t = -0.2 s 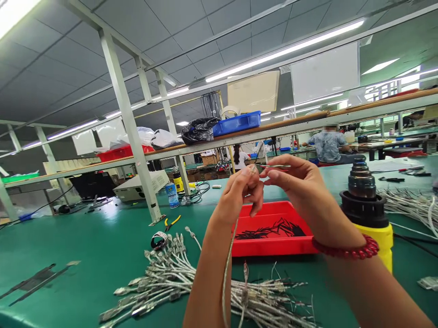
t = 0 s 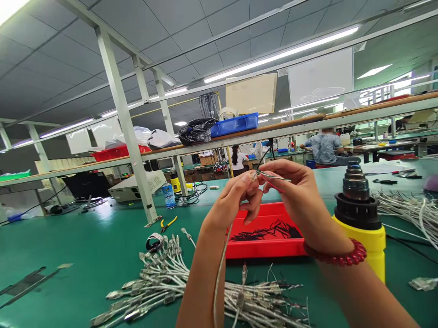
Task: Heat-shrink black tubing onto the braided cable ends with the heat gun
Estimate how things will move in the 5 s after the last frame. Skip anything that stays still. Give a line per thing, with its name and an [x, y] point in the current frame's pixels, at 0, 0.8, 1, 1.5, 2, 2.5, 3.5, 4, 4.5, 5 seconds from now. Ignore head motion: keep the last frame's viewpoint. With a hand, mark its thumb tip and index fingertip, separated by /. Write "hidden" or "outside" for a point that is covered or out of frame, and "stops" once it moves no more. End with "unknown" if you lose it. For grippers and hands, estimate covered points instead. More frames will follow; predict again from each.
silver braided cable with exposed wire ends: [223, 255] [220, 251] [221, 251] [219, 251] [215, 258] [209, 257] [202, 265] [210, 262] [218, 262] [217, 261]
left hand: [250, 172]/[256, 193] [261, 185]/[255, 204] [260, 185]/[259, 202] [257, 183]/[264, 194] [256, 180]/[253, 195] [249, 179]/[239, 203] [246, 183]/[236, 211] [248, 180]/[241, 204] [259, 181]/[263, 194] [259, 178]/[250, 202]
right hand: [260, 177]/[262, 170] [262, 177]/[262, 189] [259, 177]/[259, 186] [258, 179]/[257, 184] [262, 170]/[262, 167] [257, 178]/[258, 172] [251, 181]/[253, 182] [254, 179]/[256, 180] [265, 170]/[267, 168] [264, 169]/[263, 173]

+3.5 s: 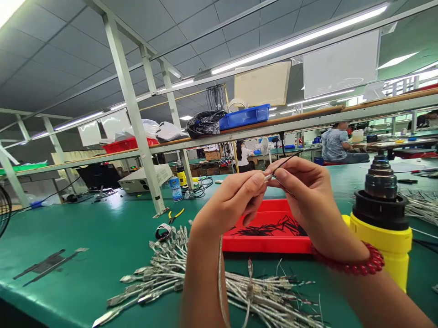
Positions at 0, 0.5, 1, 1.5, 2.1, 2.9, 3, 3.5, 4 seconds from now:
silver braided cable with exposed wire ends: [220, 257] [228, 254] [238, 255] [238, 254] [240, 251] stops
left hand: [267, 174]/[253, 203] [267, 171]/[258, 197] [279, 173]/[282, 187] [281, 169]/[269, 195] [282, 164]/[277, 193] [281, 163]/[276, 193] [280, 164]/[274, 193] [283, 165]/[278, 197] [273, 161]/[272, 187]
right hand: [272, 172]/[273, 173] [273, 170]/[275, 171] [288, 160]/[290, 158] [287, 159]/[287, 163] [284, 163]/[286, 167] [287, 159]/[281, 164] [284, 160]/[281, 164] [281, 163]/[278, 167] [275, 162]/[273, 165]

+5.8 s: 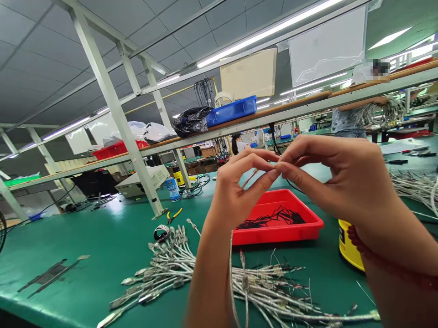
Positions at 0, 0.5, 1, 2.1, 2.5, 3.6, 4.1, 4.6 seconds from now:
silver braided cable with exposed wire ends: [231, 251] [262, 214] [254, 227] [257, 250] [257, 251] [255, 242] [256, 245] [240, 247]
left hand: [285, 169]/[281, 178] [290, 155]/[281, 160] [285, 153]/[273, 154] [282, 158]/[278, 163] [283, 159]/[278, 167] [264, 160]/[257, 161] [268, 168]/[261, 167] [261, 158]/[258, 168]
right hand: [278, 170]/[282, 173] [304, 130]/[303, 136] [277, 158]/[278, 155] [278, 147]/[277, 150] [275, 151]/[277, 156] [285, 143]/[281, 139] [286, 149]/[286, 151] [277, 155]/[275, 156]

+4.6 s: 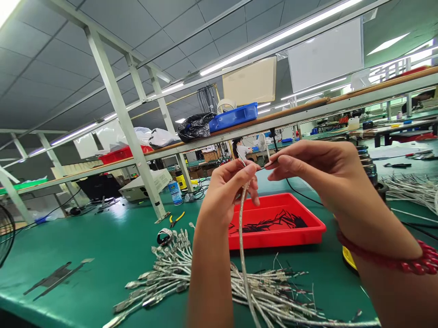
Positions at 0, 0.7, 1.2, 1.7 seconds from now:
silver braided cable with exposed wire ends: [242, 248] [251, 274] [239, 267] [250, 249]
left hand: [260, 164]/[257, 173] [259, 210]/[264, 214] [259, 213]/[246, 207] [251, 172]/[239, 180]
right hand: [274, 162]/[272, 163] [288, 201]/[311, 216] [284, 187]/[300, 198] [257, 200]/[274, 228]

